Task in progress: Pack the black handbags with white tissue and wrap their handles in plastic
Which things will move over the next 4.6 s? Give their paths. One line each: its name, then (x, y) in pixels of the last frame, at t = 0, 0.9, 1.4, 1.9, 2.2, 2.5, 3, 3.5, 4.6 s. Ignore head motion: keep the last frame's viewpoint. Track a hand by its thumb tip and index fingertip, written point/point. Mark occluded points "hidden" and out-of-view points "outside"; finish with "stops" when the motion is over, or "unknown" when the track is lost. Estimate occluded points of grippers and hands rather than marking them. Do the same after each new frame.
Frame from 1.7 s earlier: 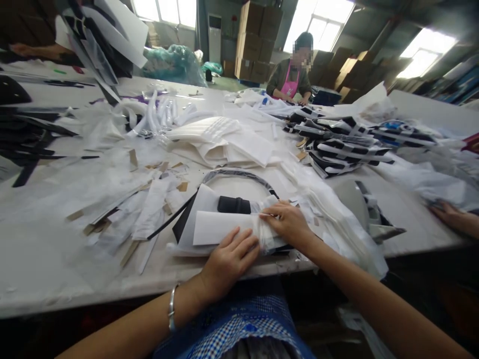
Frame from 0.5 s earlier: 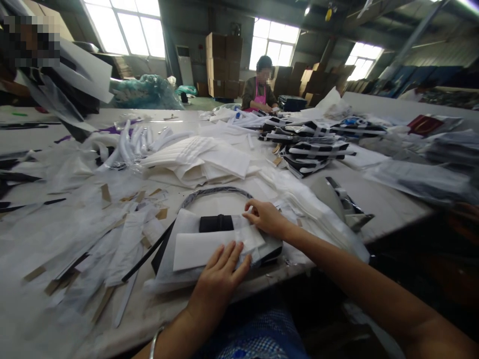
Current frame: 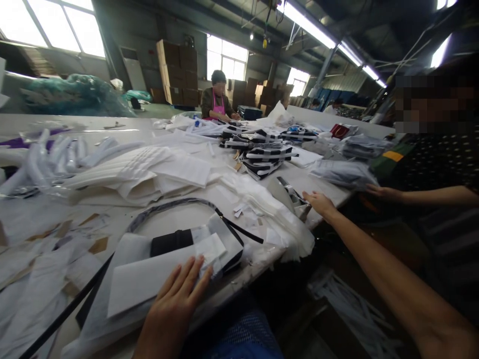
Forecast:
piece of clear tape: hidden (316, 206) (313, 225) (325, 220) (311, 234) (272, 247) (213, 241) (201, 242) (199, 233)
left hand: (186, 290)/(211, 268) (189, 292)/(211, 269) (190, 292)/(211, 270) (189, 293)/(211, 269) (189, 293)/(211, 269) (192, 289)/(210, 271) (202, 285)/(209, 271) (201, 283)/(207, 271) (201, 280)/(206, 270)
right hand: (302, 192)/(303, 195) (331, 193)/(325, 200) (317, 219)/(317, 222) (328, 219)/(326, 219) (319, 235)/(312, 233) (276, 248)/(272, 247) (214, 247)/(219, 240) (201, 244)/(209, 235) (197, 233)/(201, 223)

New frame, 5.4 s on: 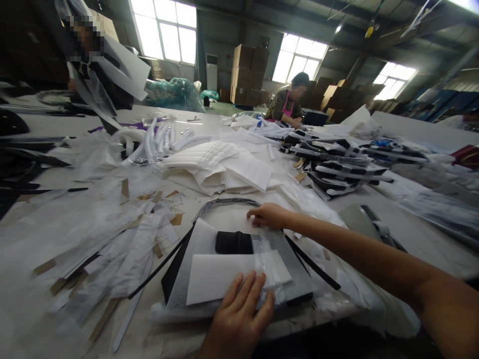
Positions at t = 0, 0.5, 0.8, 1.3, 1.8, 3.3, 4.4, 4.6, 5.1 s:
black handbag wrapped in white tissue: (234, 269) (235, 271) (235, 275) (237, 272) (236, 271) (243, 261) (243, 253) (243, 251) (241, 245)
left hand: (267, 306)/(273, 295) (267, 307)/(274, 297) (266, 312)/(275, 299) (265, 311)/(275, 298) (264, 312)/(274, 297) (212, 302)/(233, 285) (214, 286)/(228, 265) (216, 284)/(227, 263) (213, 282)/(225, 259)
right hand: (254, 224)/(252, 224) (255, 254)/(254, 238) (256, 253)/(256, 239) (262, 276)/(245, 228) (267, 246)/(258, 233) (252, 338)/(248, 310) (294, 326)/(297, 291) (282, 344)/(275, 313) (224, 325)/(217, 285)

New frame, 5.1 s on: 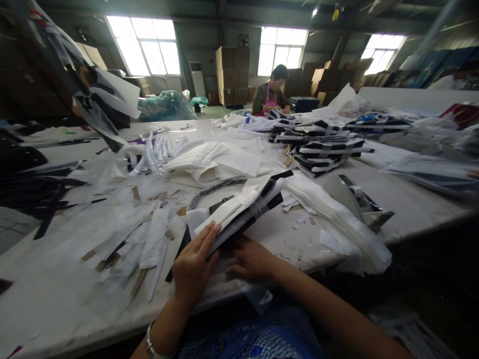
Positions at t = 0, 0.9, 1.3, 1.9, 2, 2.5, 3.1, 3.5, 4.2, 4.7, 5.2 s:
black handbag wrapped in white tissue: (231, 215) (241, 243) (240, 243) (242, 242) (242, 242) (244, 241) (248, 242) (250, 240) stops
white tissue strip: (258, 296) (231, 205) (236, 205) (228, 196) (226, 195) (224, 198) (236, 249) (240, 256) (242, 322) (247, 309) (246, 310)
left hand: (213, 246)/(218, 225) (219, 276)/(236, 266) (219, 275)/(235, 265) (221, 275)/(237, 265) (221, 275)/(237, 265) (221, 271)/(237, 259) (222, 273)/(231, 261) (225, 270)/(234, 253) (226, 269)/(236, 251) (225, 270)/(234, 256) (224, 269)/(235, 256)
right hand: (226, 276)/(218, 251) (236, 203)/(238, 199) (243, 202)/(246, 197) (225, 189)/(230, 187) (221, 189)/(226, 183) (221, 179)/(223, 183) (254, 259)/(230, 255) (250, 307)/(234, 302) (246, 311)/(234, 312) (259, 327)/(247, 324) (259, 330)/(246, 327)

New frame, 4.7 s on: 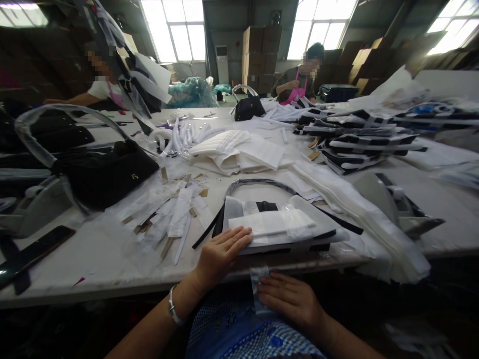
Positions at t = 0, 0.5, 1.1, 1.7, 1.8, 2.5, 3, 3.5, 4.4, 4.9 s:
black handbag wrapped in white tissue: (271, 222) (269, 224) (271, 227) (268, 227) (268, 227) (261, 222) (261, 221) (260, 220) (265, 223) (268, 224)
white tissue strip: (261, 287) (260, 288) (262, 288) (269, 276) (268, 255) (257, 228) (256, 228) (258, 230) (252, 220) (252, 221)
left hand: (243, 249)/(253, 238) (242, 248)/(254, 238) (241, 252)/(256, 243) (243, 253)/(256, 243) (244, 253)/(256, 243) (242, 251)/(251, 247) (242, 250)/(251, 248) (242, 247)/(249, 246) (243, 248)/(257, 240) (238, 249)/(258, 238)
right hand: (272, 305)/(261, 300) (272, 307)/(260, 302) (282, 306)/(263, 297) (285, 269)/(261, 260) (278, 246)/(259, 242) (259, 219)/(258, 222) (253, 219)/(259, 224) (253, 220)/(259, 221) (251, 211)/(259, 213) (408, 190)/(407, 192)

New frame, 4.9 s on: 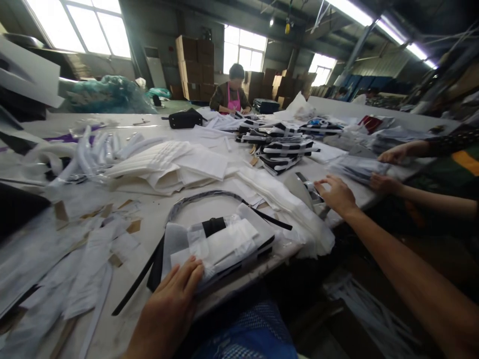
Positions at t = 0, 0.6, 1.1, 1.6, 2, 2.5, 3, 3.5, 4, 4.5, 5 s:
black handbag wrapped in white tissue: (215, 245) (214, 247) (214, 246) (213, 247) (213, 248) (209, 248) (202, 250) (200, 250) (206, 246) (208, 247) (213, 245)
piece of clear tape: hidden hidden (336, 218) (331, 221) (330, 233) (243, 280) (193, 246) (197, 246) (196, 244) (194, 231) (195, 235)
left hand: (181, 292)/(204, 268) (179, 291)/(202, 268) (183, 289)/(203, 269) (183, 289)/(202, 269) (183, 290)/(203, 269) (188, 284)/(203, 269) (192, 281)/(201, 271) (189, 280)/(198, 275) (196, 278)/(201, 274) (195, 278)/(202, 271) (193, 280)/(203, 270)
right hand: (313, 184)/(313, 186) (323, 182)/(321, 187) (353, 207)/(346, 211) (336, 214)/(337, 217) (345, 236)/(333, 234) (253, 293)/(247, 290) (195, 255)/(204, 247) (197, 247)/(201, 239) (193, 247)/(199, 231) (186, 230)/(199, 225) (188, 230)/(193, 234)

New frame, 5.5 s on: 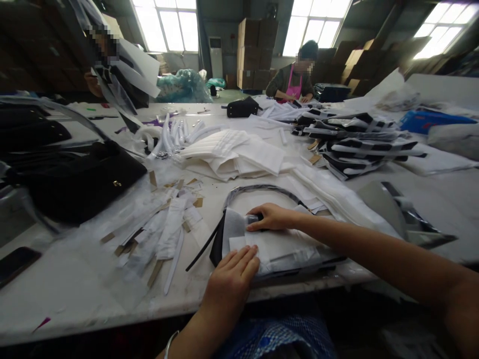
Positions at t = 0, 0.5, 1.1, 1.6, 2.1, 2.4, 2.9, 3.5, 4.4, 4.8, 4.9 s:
black handbag wrapped in white tissue: (273, 244) (276, 247) (271, 241) (275, 216) (276, 224) (276, 222) (281, 220) (283, 216) (275, 227) stops
white tissue strip: (255, 240) (255, 240) (250, 238) (258, 218) (267, 223) hidden hidden hidden hidden hidden hidden
small clear plastic sleeve: hidden hidden hidden hidden hidden hidden (154, 221) (138, 201) (189, 340) stops
left hand: (245, 271)/(260, 262) (243, 277)/(255, 261) (225, 233)/(221, 218) (230, 243)/(221, 222) (238, 274)/(237, 269) (232, 291)/(247, 294) (166, 220)/(160, 216) (142, 196)/(144, 199) outside/(182, 344) outside/(187, 339) (197, 358)/(188, 336)
right hand: (247, 231)/(246, 222) (296, 206)/(292, 197) (335, 238)/(329, 219) (325, 213)/(333, 194) (239, 269)/(232, 265) (236, 278)/(236, 276) (240, 281)/(241, 278) (240, 279)/(242, 278) (236, 279)/(241, 275) (230, 277)/(237, 275) (230, 278)/(237, 277)

